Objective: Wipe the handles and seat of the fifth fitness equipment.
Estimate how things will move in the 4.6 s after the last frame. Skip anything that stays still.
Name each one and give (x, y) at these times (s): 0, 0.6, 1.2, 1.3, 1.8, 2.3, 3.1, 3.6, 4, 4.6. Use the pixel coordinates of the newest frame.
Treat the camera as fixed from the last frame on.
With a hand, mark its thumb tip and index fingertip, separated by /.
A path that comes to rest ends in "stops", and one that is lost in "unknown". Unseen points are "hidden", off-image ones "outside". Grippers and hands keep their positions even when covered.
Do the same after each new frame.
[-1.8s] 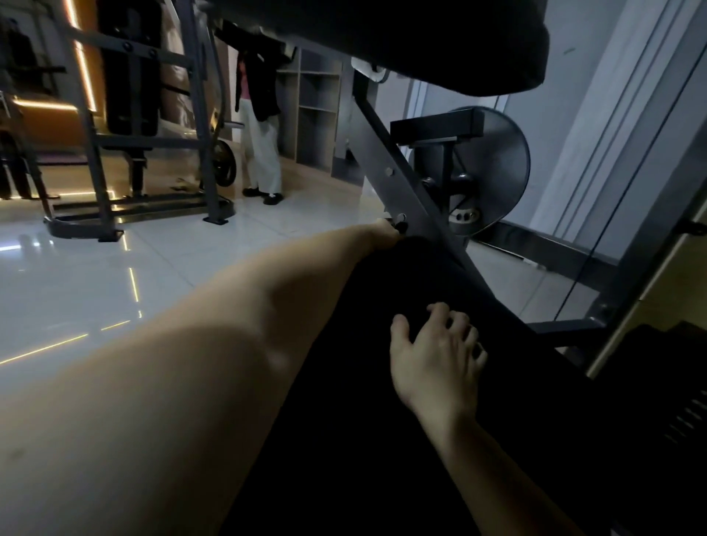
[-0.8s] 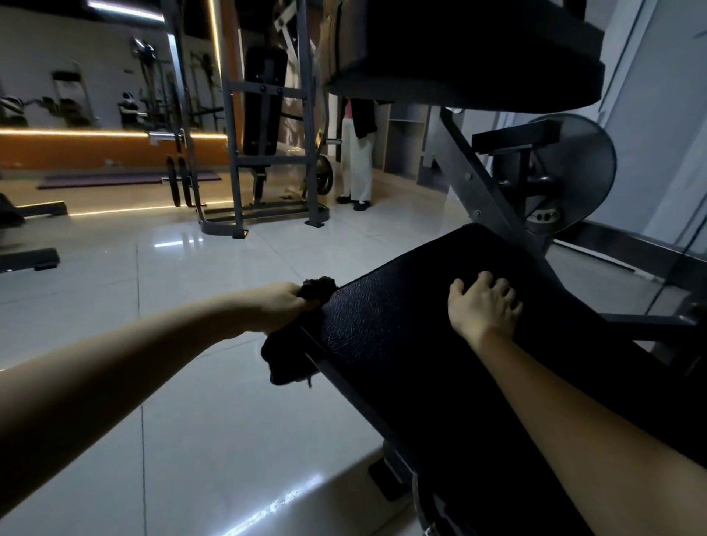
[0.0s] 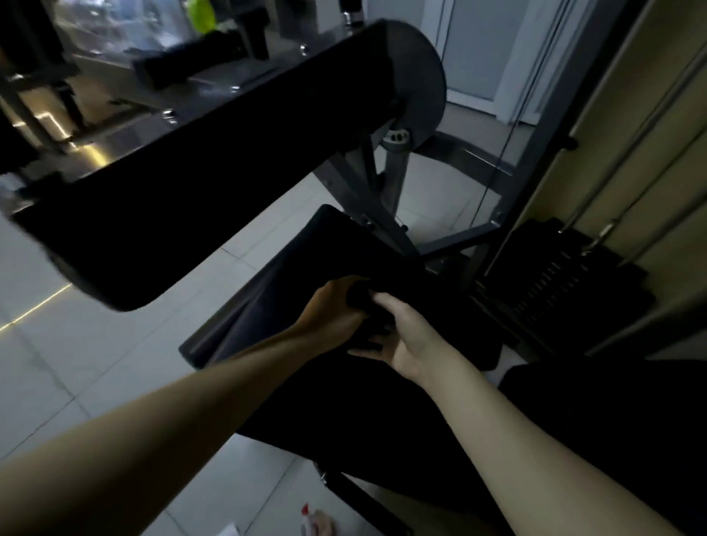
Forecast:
dark brown cleaning cloth: (370, 309) (446, 260) (357, 218) (362, 223) (333, 202) (355, 218) (381, 227) (432, 273) (381, 237) (458, 287)
left hand: (372, 307)/(378, 289) (373, 278)/(359, 249) stops
right hand: (368, 295)/(360, 297) (452, 267)/(442, 260) (361, 221)/(358, 220) (367, 228)/(365, 222) (337, 205)/(334, 210) (357, 217)/(355, 220) (381, 221)/(382, 230) (432, 270)/(443, 282) (382, 236)/(381, 248) (455, 280)/(460, 297)

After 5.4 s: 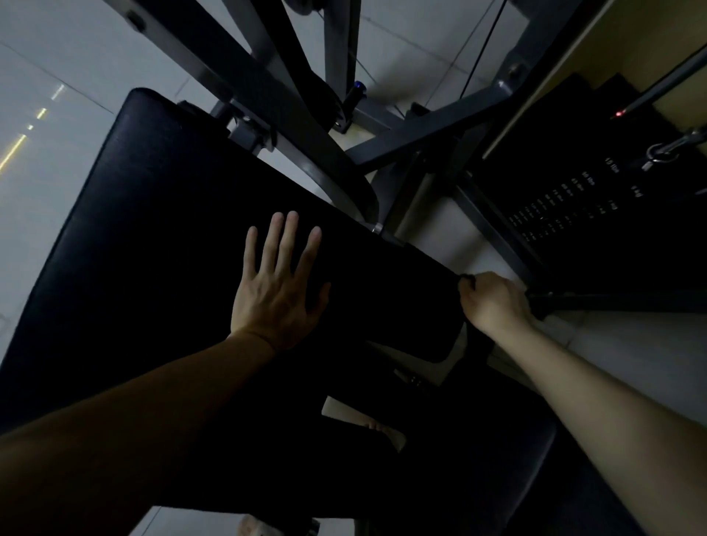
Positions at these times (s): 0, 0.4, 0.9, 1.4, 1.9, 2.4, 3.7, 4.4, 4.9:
dark brown cleaning cloth: (467, 284) (393, 230) (370, 210) (436, 252) (442, 259) (476, 305) hidden hidden hidden
right hand: (470, 276)/(478, 305) (388, 228)/(391, 248) (362, 212)/(362, 222) (428, 258)/(427, 267) (441, 268)/(442, 271) (471, 304)/(468, 309) unknown

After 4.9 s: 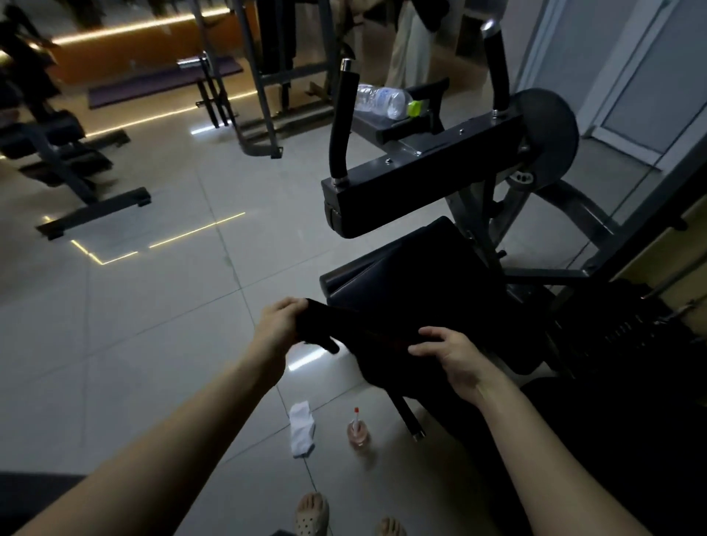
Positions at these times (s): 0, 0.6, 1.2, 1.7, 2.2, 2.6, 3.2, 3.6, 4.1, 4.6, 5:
dark brown cleaning cloth: (370, 343) (326, 352) (306, 321) (285, 339) (265, 313) (271, 376) (331, 428) (351, 437) (356, 417) stops
left hand: (307, 303)/(315, 309) (275, 293)/(281, 303) (231, 308)/(240, 309) (234, 331)/(240, 334) (207, 304)/(209, 307) (241, 351)/(237, 362) (302, 431)/(317, 425) (336, 441)/(338, 437) (343, 425)/(342, 416) (314, 439)/(308, 433) (314, 443)/(309, 439)
right hand: (408, 349)/(414, 331) (394, 342)/(395, 347) (370, 294)/(369, 277) (366, 290)/(355, 281) (333, 316)/(338, 312) (314, 360)/(317, 359) (336, 420)/(324, 413) (366, 431)/(362, 426) (369, 415)/(365, 408) (350, 419)/(361, 407) (350, 420)/(361, 408)

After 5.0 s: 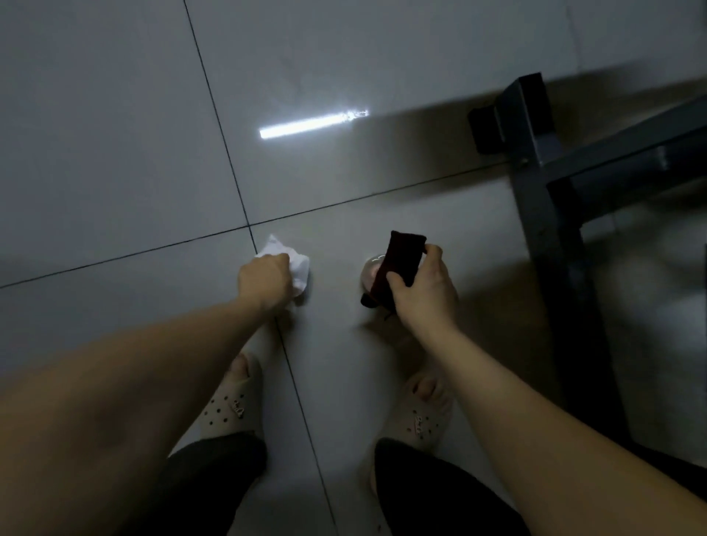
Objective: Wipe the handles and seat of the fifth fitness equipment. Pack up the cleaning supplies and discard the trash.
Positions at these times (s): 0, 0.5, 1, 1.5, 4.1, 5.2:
dark brown cleaning cloth: (398, 270) (415, 280) (415, 280) hidden hidden hidden
white paper tissue: (287, 265) (246, 302) hidden hidden hidden hidden
left hand: (295, 282)/(285, 269) (176, 158)/(141, 174) unknown
right hand: (395, 270)/(423, 249) (684, 275)/(671, 259) unknown

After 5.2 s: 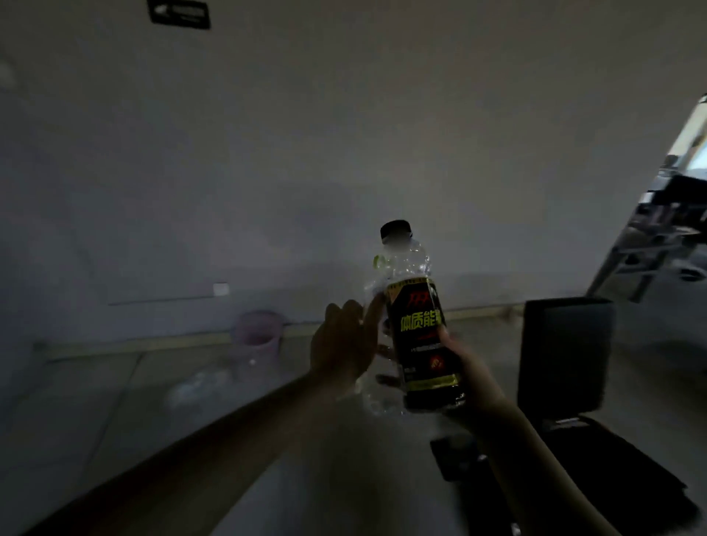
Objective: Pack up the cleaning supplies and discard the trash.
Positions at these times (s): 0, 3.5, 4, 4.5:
bottle with black label and black cap: (418, 326) (205, 359) (201, 345) (195, 337)
translucent plastic bag: (201, 392) hidden (191, 381) (179, 348)
right hand: (423, 329)/(393, 323) (207, 363)/(210, 375) (204, 347)/(206, 366) (194, 347)/(197, 355)

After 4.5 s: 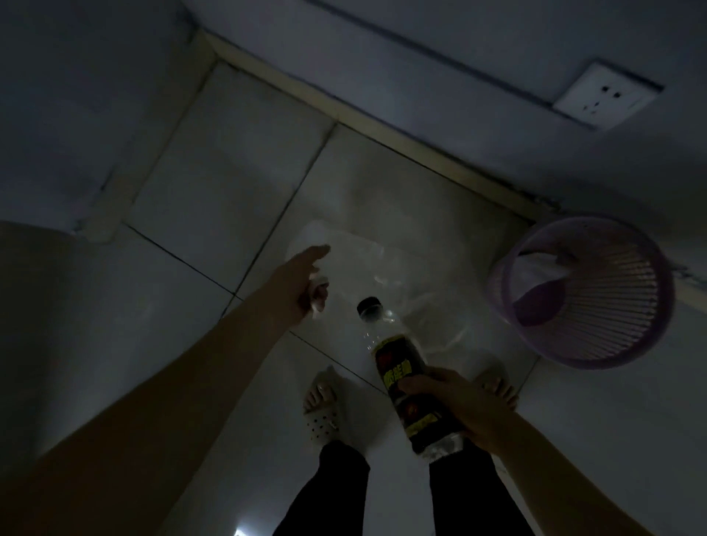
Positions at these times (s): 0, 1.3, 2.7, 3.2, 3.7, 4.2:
bottle with black label and black cap: (409, 381) (400, 266) (444, 213) (441, 213) (417, 231) (417, 231)
translucent plastic bag: (370, 282) (387, 311) (449, 211) (453, 233) (426, 238) (426, 238)
left hand: (332, 255)/(325, 269) (363, 264)/(348, 280) (405, 186)/(401, 191) (436, 233)/(420, 220) (287, 314)/(289, 319) outside
right hand: (394, 389)/(394, 389) (426, 242)/(383, 257) (527, 183)/(539, 189) (522, 259)/(516, 241) (392, 288)/(383, 289) outside

